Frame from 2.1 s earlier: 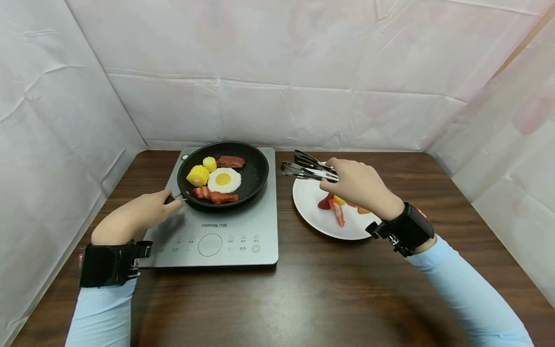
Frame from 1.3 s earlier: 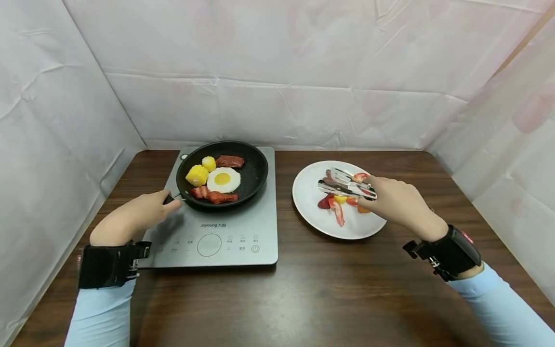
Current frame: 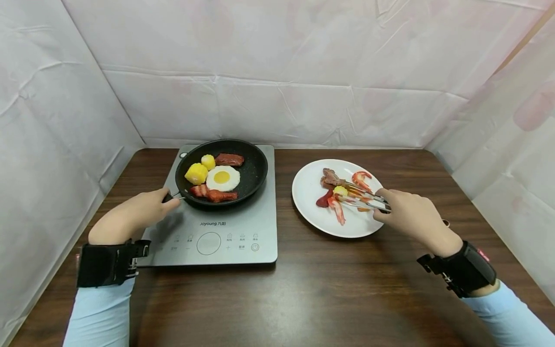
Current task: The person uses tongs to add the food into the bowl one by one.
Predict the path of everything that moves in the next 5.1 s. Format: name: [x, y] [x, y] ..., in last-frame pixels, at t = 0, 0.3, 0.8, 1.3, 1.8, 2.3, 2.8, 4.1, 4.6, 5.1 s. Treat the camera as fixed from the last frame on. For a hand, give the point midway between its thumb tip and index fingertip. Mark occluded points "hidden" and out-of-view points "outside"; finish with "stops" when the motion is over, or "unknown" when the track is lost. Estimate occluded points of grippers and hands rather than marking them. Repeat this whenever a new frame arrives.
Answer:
metal tongs: [368, 199] [365, 200] [365, 201] [366, 201] [366, 202] [369, 203] [371, 200] [358, 187] [341, 179] [318, 166]
small yellow corn piece: [341, 192] [341, 192] [342, 191] [342, 191] [342, 192] [345, 192] [348, 189] [333, 176] [316, 169] [291, 157]
right hand: [377, 205] [374, 206] [373, 207] [373, 207] [374, 208] [376, 208] [378, 206] [365, 193] [349, 184] [324, 172]

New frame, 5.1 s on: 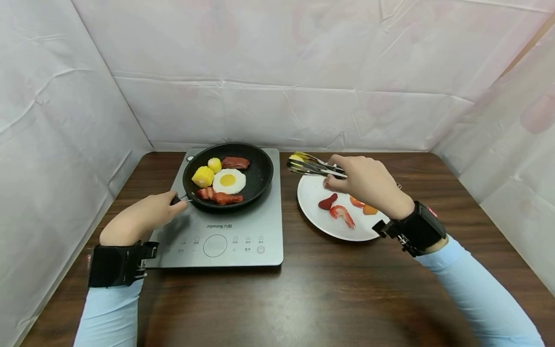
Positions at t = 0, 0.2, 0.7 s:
metal tongs: [323, 169] [312, 164] [277, 157]
small yellow corn piece: [297, 160] [286, 155] [253, 156]
right hand: [329, 175] [318, 169] [286, 164]

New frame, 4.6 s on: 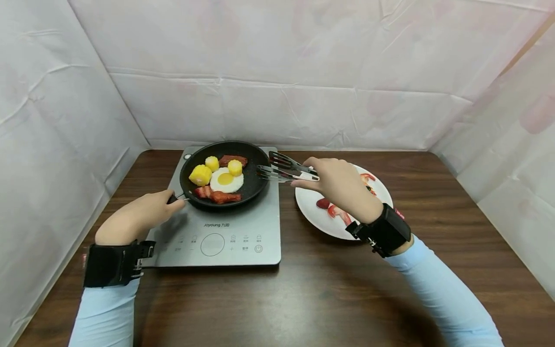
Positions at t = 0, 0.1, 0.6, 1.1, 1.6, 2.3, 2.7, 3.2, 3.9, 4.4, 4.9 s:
metal tongs: [295, 172] [301, 172] [329, 172] [352, 180] [356, 184] [355, 183] [356, 183] [357, 183] [357, 183] [356, 182] [353, 180]
right hand: [298, 178] [304, 178] [332, 180] [358, 187] [359, 189] [359, 187] [359, 189] [361, 187] [362, 188] [361, 188] [357, 185]

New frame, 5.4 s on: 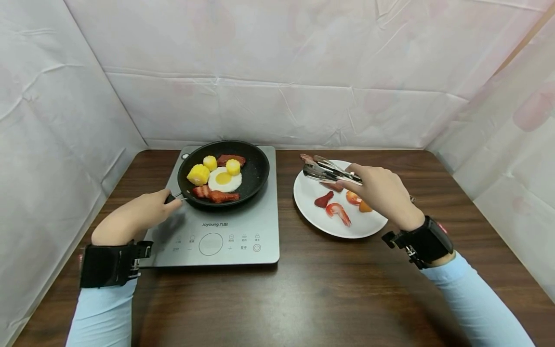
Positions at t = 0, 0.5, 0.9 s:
metal tongs: [338, 173] [320, 169] [298, 169]
pinkish-brown meat slice: [309, 160] [289, 157] [266, 158]
right hand: [343, 180] [323, 175] [302, 177]

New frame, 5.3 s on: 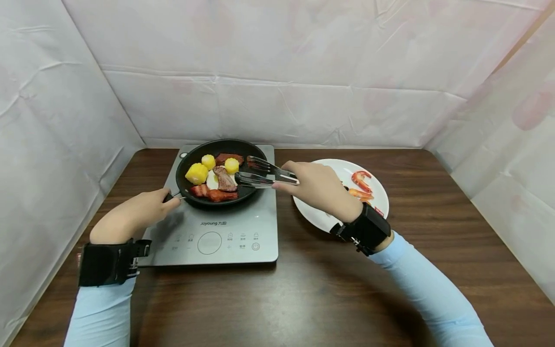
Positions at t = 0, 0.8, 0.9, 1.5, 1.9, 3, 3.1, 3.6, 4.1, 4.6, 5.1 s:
metal tongs: [272, 175] [340, 176] [349, 177] [373, 180] [377, 181] [375, 187] [375, 187] [374, 187] [374, 185] [374, 185] [369, 182]
right hand: [277, 179] [342, 181] [352, 182] [380, 185] [383, 185] [379, 192] [379, 192] [378, 192] [378, 191] [379, 191] [372, 189]

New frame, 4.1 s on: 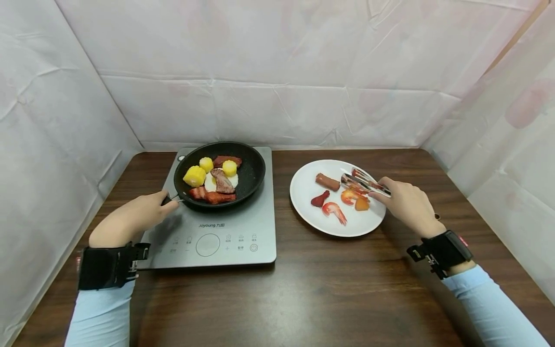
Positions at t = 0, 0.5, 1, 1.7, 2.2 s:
metal tongs: [371, 185] [372, 185] [366, 182] [328, 170] [289, 165]
red and white shrimp: [358, 177] [358, 176] [351, 171] [312, 159] [273, 155]
right hand: [376, 191] [376, 191] [369, 189] [332, 176] [291, 171]

